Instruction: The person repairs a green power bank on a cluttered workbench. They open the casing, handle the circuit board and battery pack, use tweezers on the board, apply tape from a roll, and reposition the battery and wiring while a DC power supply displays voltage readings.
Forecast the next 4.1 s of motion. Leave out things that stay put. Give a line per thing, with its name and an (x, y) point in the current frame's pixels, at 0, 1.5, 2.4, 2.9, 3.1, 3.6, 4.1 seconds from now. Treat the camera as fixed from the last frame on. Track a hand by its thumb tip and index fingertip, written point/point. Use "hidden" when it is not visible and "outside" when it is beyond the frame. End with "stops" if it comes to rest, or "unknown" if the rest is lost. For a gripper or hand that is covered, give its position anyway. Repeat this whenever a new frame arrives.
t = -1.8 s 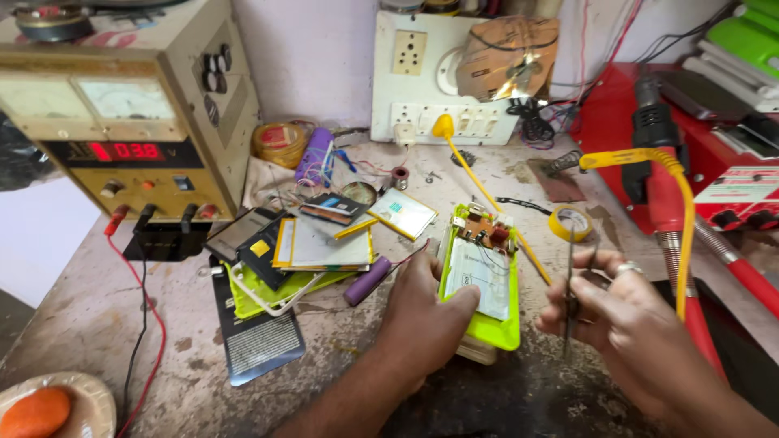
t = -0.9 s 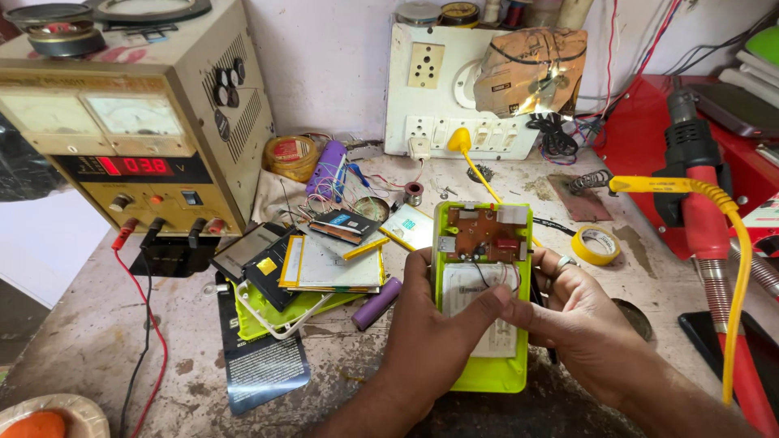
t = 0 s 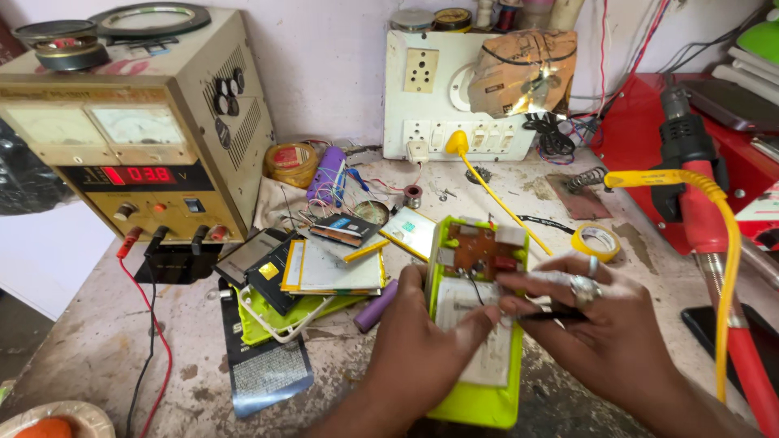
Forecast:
green power bank with open casing: (477, 319) (490, 329) (485, 318) stops
black tweezers: (548, 315) (576, 328) (536, 382) (561, 347) (550, 350) (533, 368) (592, 274)
left hand: (495, 313)/(453, 283) (511, 332)/(455, 286) (505, 332)/(445, 288) (509, 332)/(447, 285) (511, 332)/(443, 279) (505, 335)/(446, 280) (502, 328)/(453, 283)
right hand: (516, 319)/(505, 291) (536, 326)/(566, 287) (510, 337)/(500, 300) (510, 325)/(520, 303) (504, 325)/(512, 304) (505, 330)/(504, 298) (568, 303)/(568, 254)

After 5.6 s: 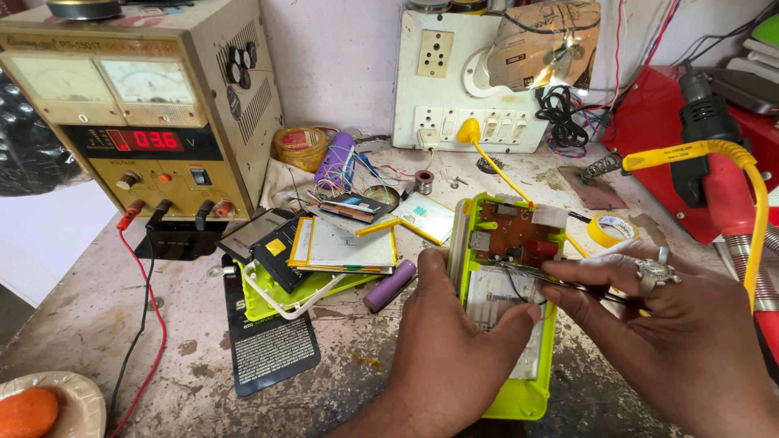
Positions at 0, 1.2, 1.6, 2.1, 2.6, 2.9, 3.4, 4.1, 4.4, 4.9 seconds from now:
green power bank with open casing: (506, 302) (508, 302) (499, 301) (497, 291) (495, 288) (490, 284) (492, 286) (503, 290) (539, 307) (516, 379)
black tweezers: (566, 283) (543, 281) (588, 289) (577, 275) (586, 268) (568, 280) (537, 302) stops
left hand: (529, 310)/(474, 263) (528, 312)/(473, 267) (522, 308)/(470, 263) (518, 288)/(477, 257) (502, 289)/(471, 256) (495, 289)/(468, 252) (495, 288)/(463, 254) (480, 271)/(475, 256) (438, 215)/(471, 246) (477, 314)/(415, 334)
right hand: (560, 301)/(560, 269) (568, 305)/(549, 278) (563, 302)/(569, 287) (540, 299)/(551, 254) (562, 261)/(535, 247) (552, 287)/(550, 257) (545, 268)/(521, 258) (528, 312)/(530, 264) (567, 311)/(546, 276) (543, 368)/(501, 333)

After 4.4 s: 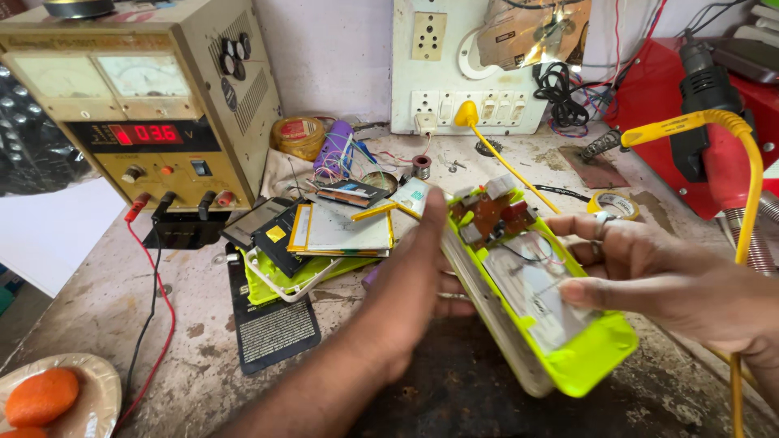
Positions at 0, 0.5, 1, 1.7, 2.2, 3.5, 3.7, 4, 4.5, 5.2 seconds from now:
green power bank with open casing: (536, 286) (512, 356) (504, 367) (509, 347) (509, 344) (497, 341) (498, 335) (495, 335) (494, 323) (488, 319)
left hand: (431, 197)/(468, 228) (471, 293)/(414, 315) (458, 280)/(399, 309) (467, 413)/(479, 337) (464, 402)/(477, 307) (456, 362)/(457, 243) (431, 283)/(430, 259) (393, 349)/(425, 264) (401, 345)/(424, 271) (404, 333)/(417, 245)
right hand: (564, 290)/(545, 256) (539, 345)/(500, 313) (531, 358)/(495, 292) (565, 352)/(537, 342) (559, 349)/(533, 324) (538, 354)/(522, 343) (553, 415)/(496, 267) (544, 418)/(484, 264) (544, 395)/(482, 265) (538, 389)/(475, 265)

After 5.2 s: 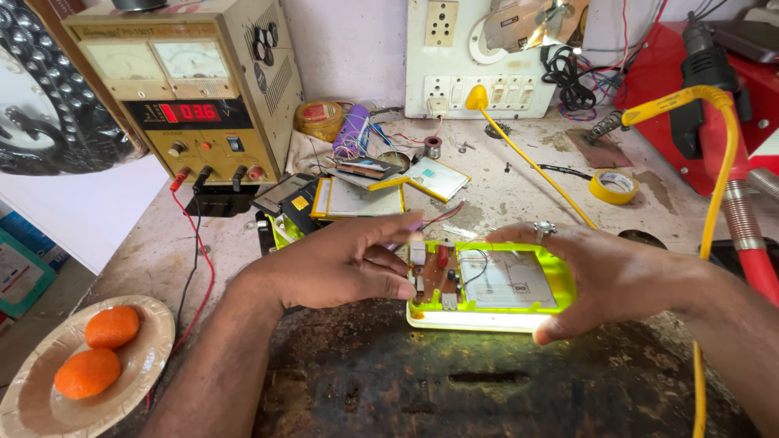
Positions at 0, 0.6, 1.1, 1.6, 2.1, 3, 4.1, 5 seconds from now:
green power bank with open casing: (489, 282) (488, 282) (485, 282) (485, 282) (482, 281) (460, 281) (497, 281) (497, 281)
left hand: (412, 291)/(426, 217) (431, 316)/(404, 272) (427, 311)/(406, 268) (418, 306)/(407, 276) (400, 286)/(406, 274) (402, 285)/(405, 277) (297, 87)/(315, 97) (313, 213)/(299, 175)
right hand: (533, 344)/(480, 237) (533, 343)/(469, 240) (525, 344)/(485, 239) (522, 345)/(478, 237) (513, 341)/(482, 239) (459, 327)/(442, 258) (537, 196)/(527, 177) (538, 231)/(529, 222)

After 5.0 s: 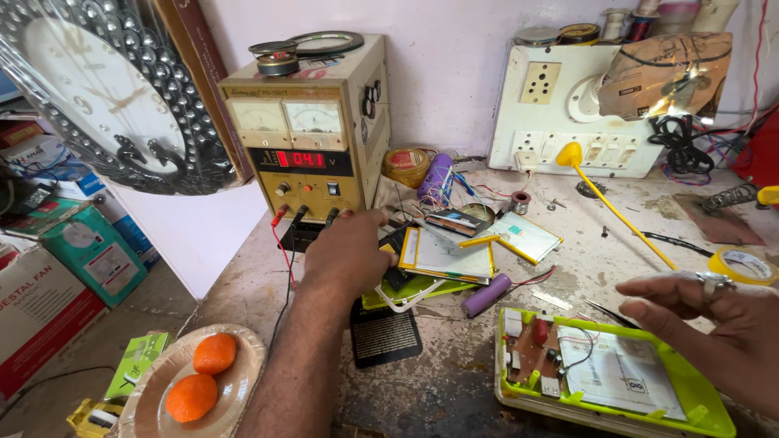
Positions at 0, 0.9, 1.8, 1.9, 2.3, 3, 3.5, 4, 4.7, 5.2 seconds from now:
thin black tape roll: (324, 44) (324, 44) (324, 44) (324, 44) (325, 26) (619, 226) (581, 232) (578, 237) (569, 241) (574, 267)
left hand: (393, 261)/(383, 222) (248, 153)/(343, 92) (481, 214)/(471, 215) (483, 216)/(471, 223) (491, 219)/(471, 237) (577, 260)/(574, 226) (519, 246)/(519, 227) (544, 256)/(541, 229) (547, 266)/(556, 237) (562, 279)/(566, 259)
right hand: (640, 310)/(626, 297) (632, 314)/(624, 279) (412, 63)/(408, 58) (363, 43)/(354, 36) (341, 53)/(342, 43) (586, 247)/(573, 255) (642, 248)/(652, 204) (631, 245)/(619, 230) (635, 251)/(627, 231) (608, 287)/(609, 264)

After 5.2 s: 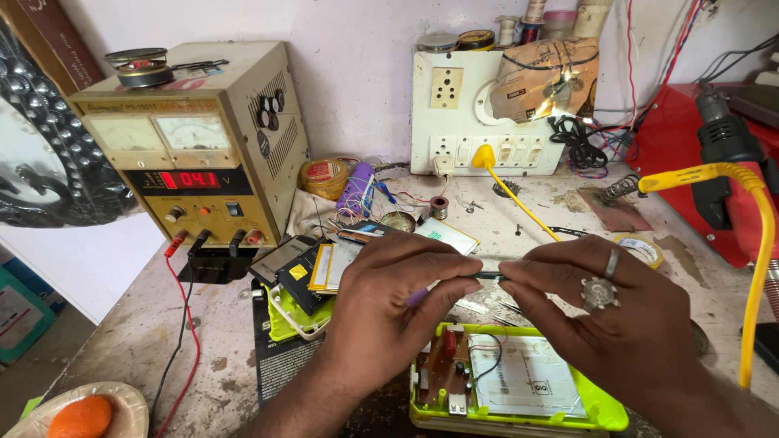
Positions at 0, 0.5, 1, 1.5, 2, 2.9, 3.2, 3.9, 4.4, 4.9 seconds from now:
thin black tape roll: (477, 275) (463, 284) (463, 286) (459, 286) (440, 268) (427, 264) (410, 252) (401, 268) (362, 259) (378, 259)
left hand: (468, 288)/(469, 267) (485, 302)/(467, 261) (493, 304)/(476, 259) (466, 273)/(467, 246) (517, 364)/(494, 228) (481, 312)/(468, 249) (462, 280)/(469, 254) (470, 293)/(469, 280) (423, 283)/(437, 269) (440, 286)/(441, 259)
right hand: (513, 290)/(511, 267) (512, 302)/(510, 278) (520, 301)/(512, 282) (533, 273)/(516, 263) (537, 264)/(517, 258) (534, 258)/(539, 215) (534, 267)/(537, 234) (494, 299)/(515, 307) (532, 263)/(531, 245) (552, 394)/(535, 315)

